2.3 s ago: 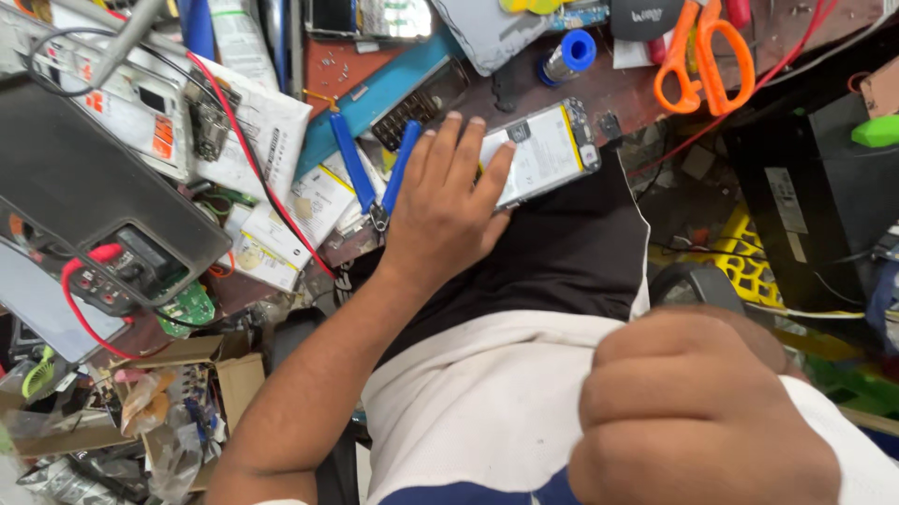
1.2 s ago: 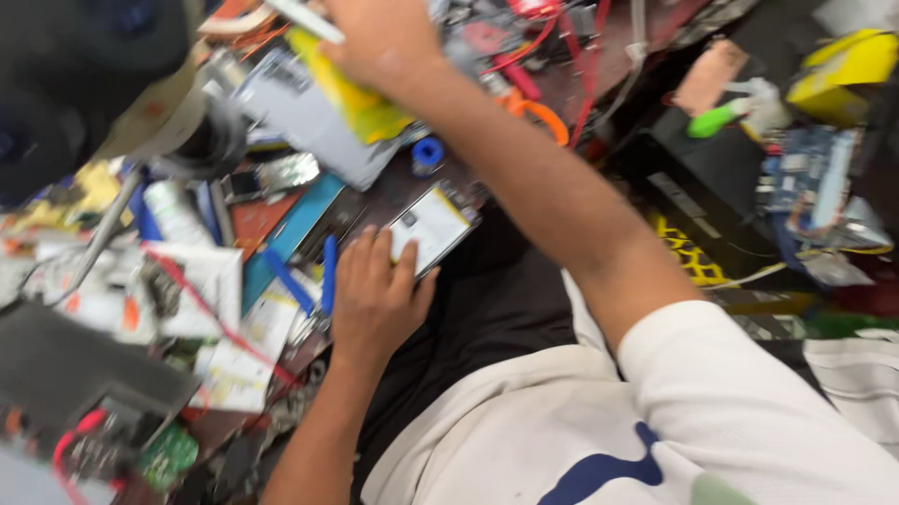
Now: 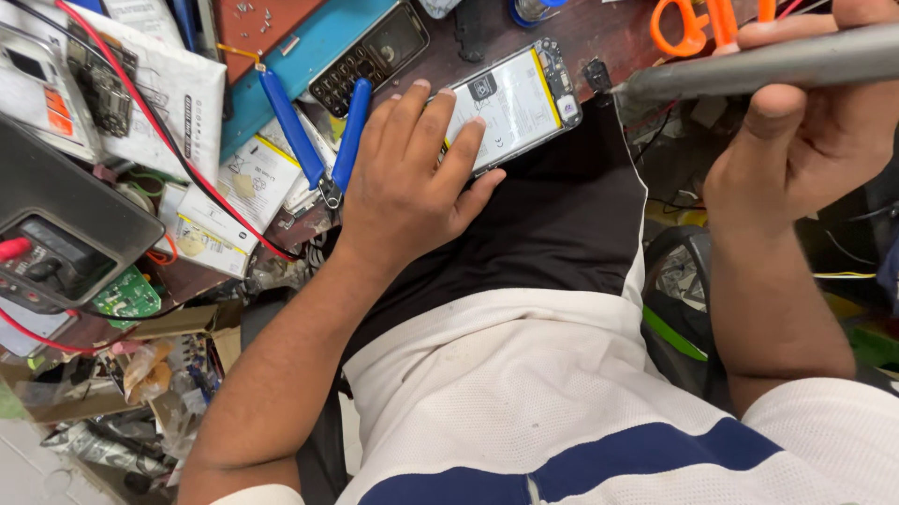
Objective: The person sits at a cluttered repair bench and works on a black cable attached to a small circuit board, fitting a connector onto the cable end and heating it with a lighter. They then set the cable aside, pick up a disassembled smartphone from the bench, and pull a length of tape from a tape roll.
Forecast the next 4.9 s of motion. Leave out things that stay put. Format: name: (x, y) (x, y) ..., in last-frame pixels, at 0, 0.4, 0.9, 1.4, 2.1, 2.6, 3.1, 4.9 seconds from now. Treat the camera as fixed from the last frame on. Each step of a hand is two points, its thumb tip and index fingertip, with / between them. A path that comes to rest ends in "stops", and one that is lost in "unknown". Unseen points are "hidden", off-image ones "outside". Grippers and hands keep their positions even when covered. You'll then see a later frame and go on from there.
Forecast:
grey electric screwdriver: (766, 67) (743, 81) (741, 78) (742, 81) (739, 107) (739, 103) (753, 90) hidden
right hand: (759, 118)/(816, 22) (695, 116)/(753, 27) (699, 114)/(756, 24) (698, 116)/(756, 26) (651, 129)/(697, 68) (657, 132)/(690, 69) (674, 123)/(709, 56) outside

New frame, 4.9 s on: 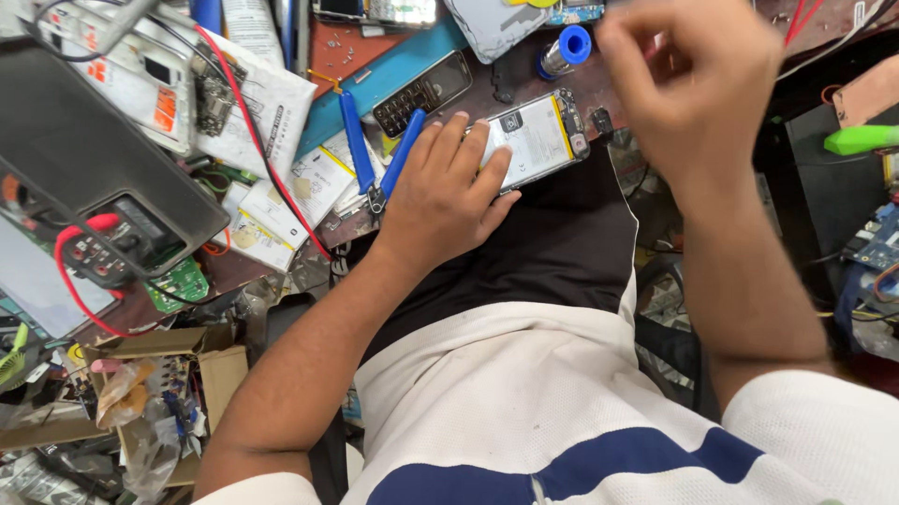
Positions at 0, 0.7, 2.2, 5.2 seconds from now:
small black phone component: (579, 143) (578, 142) (559, 222) hidden
left hand: (513, 196)/(503, 148) (512, 195)/(503, 147) (563, 192)/(566, 203) (562, 268)/(534, 251)
right hand: (619, 22)/(619, 25) (575, 160)/(581, 115) (567, 234)/(579, 242) outside

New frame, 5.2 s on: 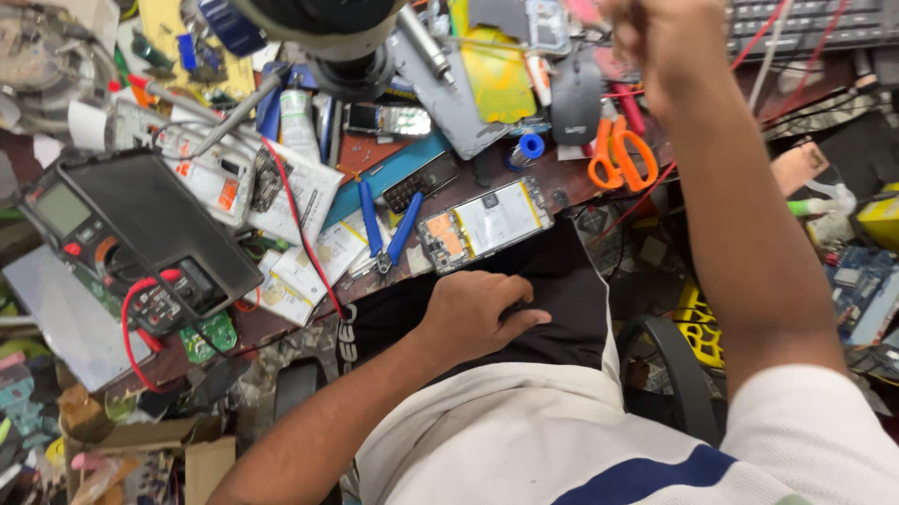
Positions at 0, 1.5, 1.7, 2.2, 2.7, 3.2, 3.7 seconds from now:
roll of cream masking tape: hidden (567, 275) (558, 277) (502, 290) (506, 264) (550, 297) (604, 258)
left hand: (544, 316)/(519, 303) (546, 304)/(516, 285) (535, 301)/(517, 274) (465, 300)/(453, 297) unknown
right hand: outside (599, 252)/(577, 267) (586, 257)/(567, 266) (520, 329)/(533, 293) (502, 317)/(497, 308) (546, 341)/(549, 331) (581, 289)/(579, 279)

